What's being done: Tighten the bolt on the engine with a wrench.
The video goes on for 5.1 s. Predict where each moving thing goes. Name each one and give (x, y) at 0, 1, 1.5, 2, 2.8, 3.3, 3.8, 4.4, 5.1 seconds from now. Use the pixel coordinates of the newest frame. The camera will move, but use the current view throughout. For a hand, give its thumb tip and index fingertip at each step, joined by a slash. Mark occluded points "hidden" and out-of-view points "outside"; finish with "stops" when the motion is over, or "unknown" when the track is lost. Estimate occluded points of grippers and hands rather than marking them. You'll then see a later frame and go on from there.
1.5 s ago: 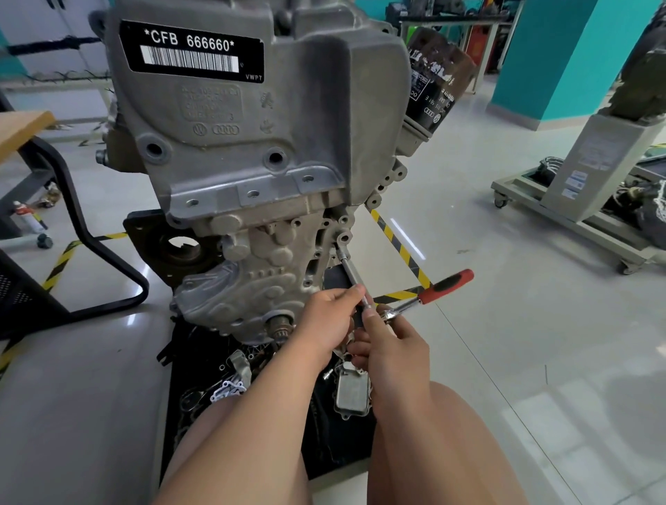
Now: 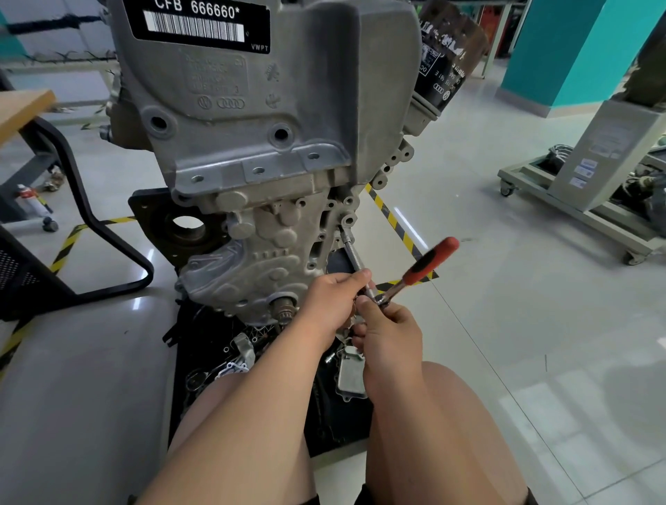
ratchet wrench with red and black handle and socket extension: (394, 289) (399, 297) (368, 300) (373, 304) (403, 295) (380, 302) (405, 291) (373, 296) (397, 302)
right hand: (357, 296)/(365, 309) (358, 292)/(360, 314) (375, 287)/(341, 314) (379, 286)/(363, 317) (370, 283)/(359, 311) (380, 281)/(373, 307) (369, 282)/(362, 312) (375, 280)/(363, 309) (372, 283)/(360, 320)

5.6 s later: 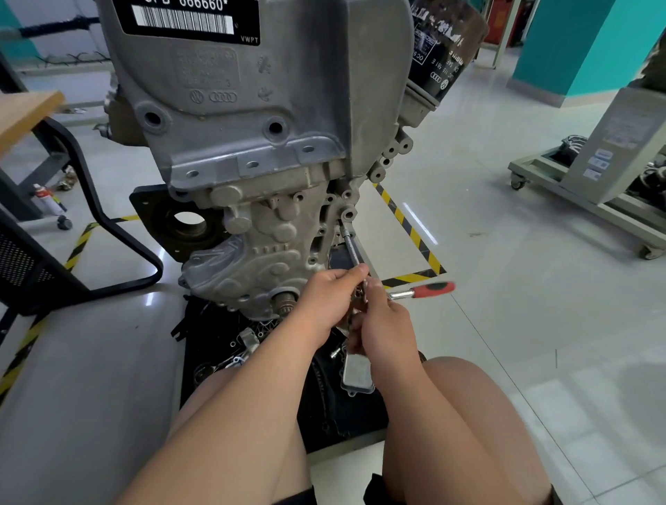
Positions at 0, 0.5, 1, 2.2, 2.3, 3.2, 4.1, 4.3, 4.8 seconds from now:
ratchet wrench with red and black handle and socket extension: (400, 295) (371, 293) (398, 279) (402, 282) (373, 289) (389, 280) (405, 281) (404, 286) (385, 276)
left hand: (365, 264)/(374, 285) (366, 263)/(369, 286) (366, 262)/(369, 283) (373, 261)/(379, 284) (371, 258)/(382, 279) (369, 260)/(379, 278) (367, 259)/(376, 277) (366, 258)/(372, 277) (375, 253)/(378, 273)
right hand: (374, 279)/(351, 315) (380, 275)/(355, 315) (362, 275)/(361, 306) (372, 276)/(361, 305) (387, 274)/(355, 305) (359, 286)/(373, 304) (386, 272)/(355, 287) (378, 275)/(350, 284) (369, 269)/(364, 292)

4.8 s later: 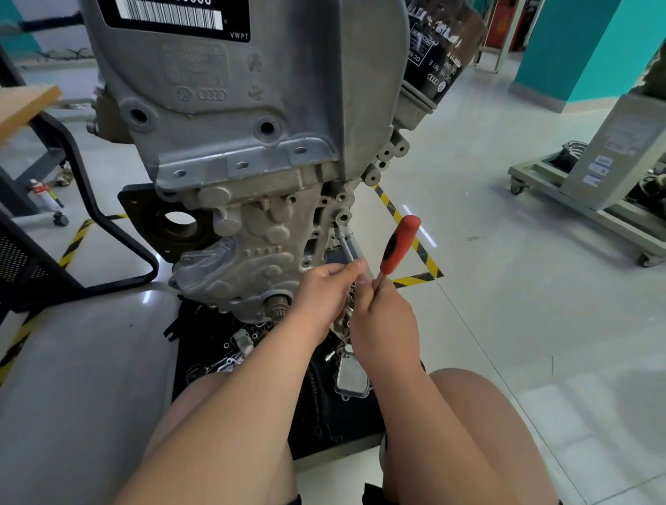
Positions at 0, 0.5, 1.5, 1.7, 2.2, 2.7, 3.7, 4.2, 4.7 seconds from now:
ratchet wrench with red and black handle and socket extension: (379, 281) (392, 281) (391, 295) (394, 321) (376, 336) (372, 337) (350, 343) (370, 343) (373, 345)
left hand: (369, 257)/(372, 278) (364, 262)/(361, 288) (368, 271)/(367, 295) (366, 302)/(365, 325) (350, 323)/(348, 343) (344, 319)/(343, 342) (342, 317)/(350, 335) (336, 324)/(343, 339) (343, 324)/(334, 341)
right hand: (363, 274)/(357, 298) (374, 271)/(346, 290) (365, 295)/(361, 326) (369, 321)/(356, 340) (353, 341)/(346, 356) (349, 344)/(344, 357) (350, 343)/(340, 348) (340, 340)/(333, 347) (343, 344)/(340, 355)

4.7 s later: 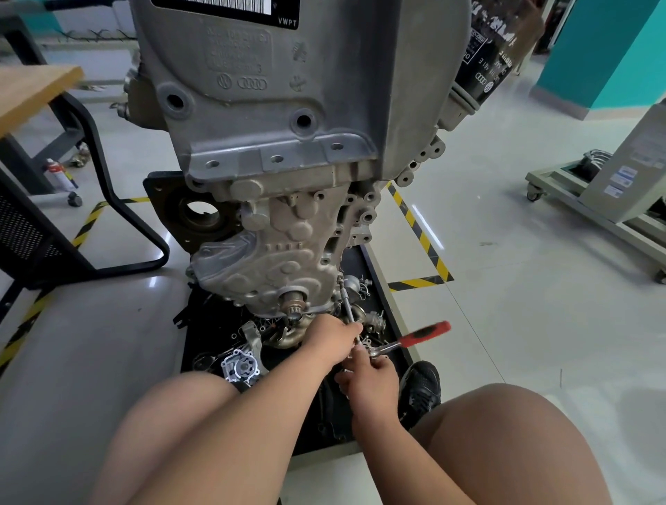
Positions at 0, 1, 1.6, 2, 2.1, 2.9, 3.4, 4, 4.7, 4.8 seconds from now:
ratchet wrench with red and black handle and socket extension: (387, 348) (390, 347) (362, 350) (359, 350) (379, 359) (362, 348) (360, 349) (383, 357) (362, 347) (385, 353)
right hand: (357, 345)/(353, 356) (356, 348)/(355, 360) (372, 345)/(342, 364) (365, 342)/(342, 362) (358, 343)/(345, 362) (370, 343)/(342, 362) (367, 341)/(343, 363) (369, 340)/(347, 360) (368, 341)/(345, 362) (363, 340)/(345, 362)

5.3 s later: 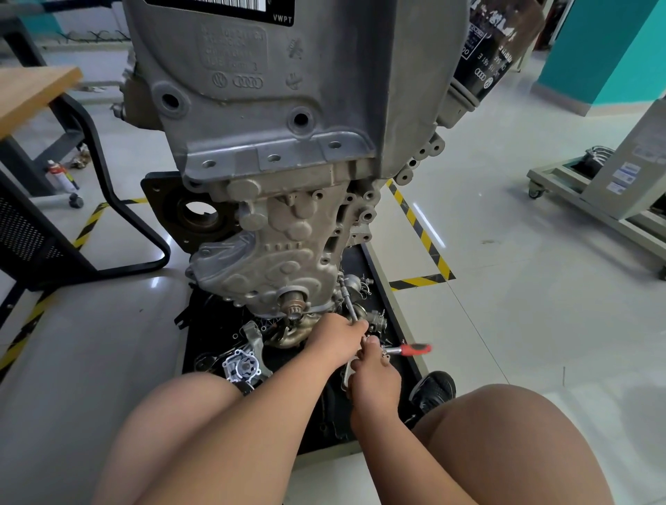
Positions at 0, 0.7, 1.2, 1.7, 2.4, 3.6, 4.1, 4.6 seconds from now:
ratchet wrench with red and black handle and socket extension: (391, 351) (383, 356) (385, 339) (365, 346) (375, 340) (387, 342) (362, 347) (390, 344)
right hand: (371, 337)/(351, 362) (370, 337)/(347, 365) (359, 339)/(363, 360) (376, 341)/(345, 368) (351, 343)/(359, 359) (357, 339)/(359, 364) (373, 344)/(342, 369) (358, 339)/(360, 369)

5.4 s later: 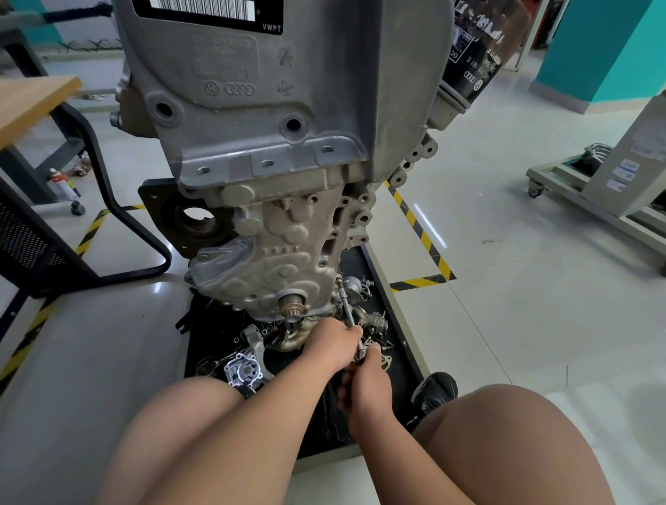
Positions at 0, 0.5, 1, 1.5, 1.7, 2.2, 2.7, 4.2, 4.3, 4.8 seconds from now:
ratchet wrench with red and black handle and socket extension: (361, 349) (389, 341) (363, 347) (390, 341) (365, 341) (367, 347) (390, 341) (382, 339) (378, 340) (363, 347)
left hand: (357, 326)/(350, 347) (362, 325)/(352, 345) (358, 321)/(355, 345) (363, 323)/(358, 342) (363, 324)/(358, 342) (357, 320)/(364, 340) (362, 323)/(357, 342) stops
right hand: (372, 344)/(344, 369) (363, 339)/(365, 367) (376, 342)/(346, 369) (364, 337)/(358, 364) (351, 343)/(357, 348) (381, 340)/(349, 358) (361, 336)/(365, 369) (357, 341)/(363, 354) (357, 340)/(362, 353) (377, 343)/(350, 364)

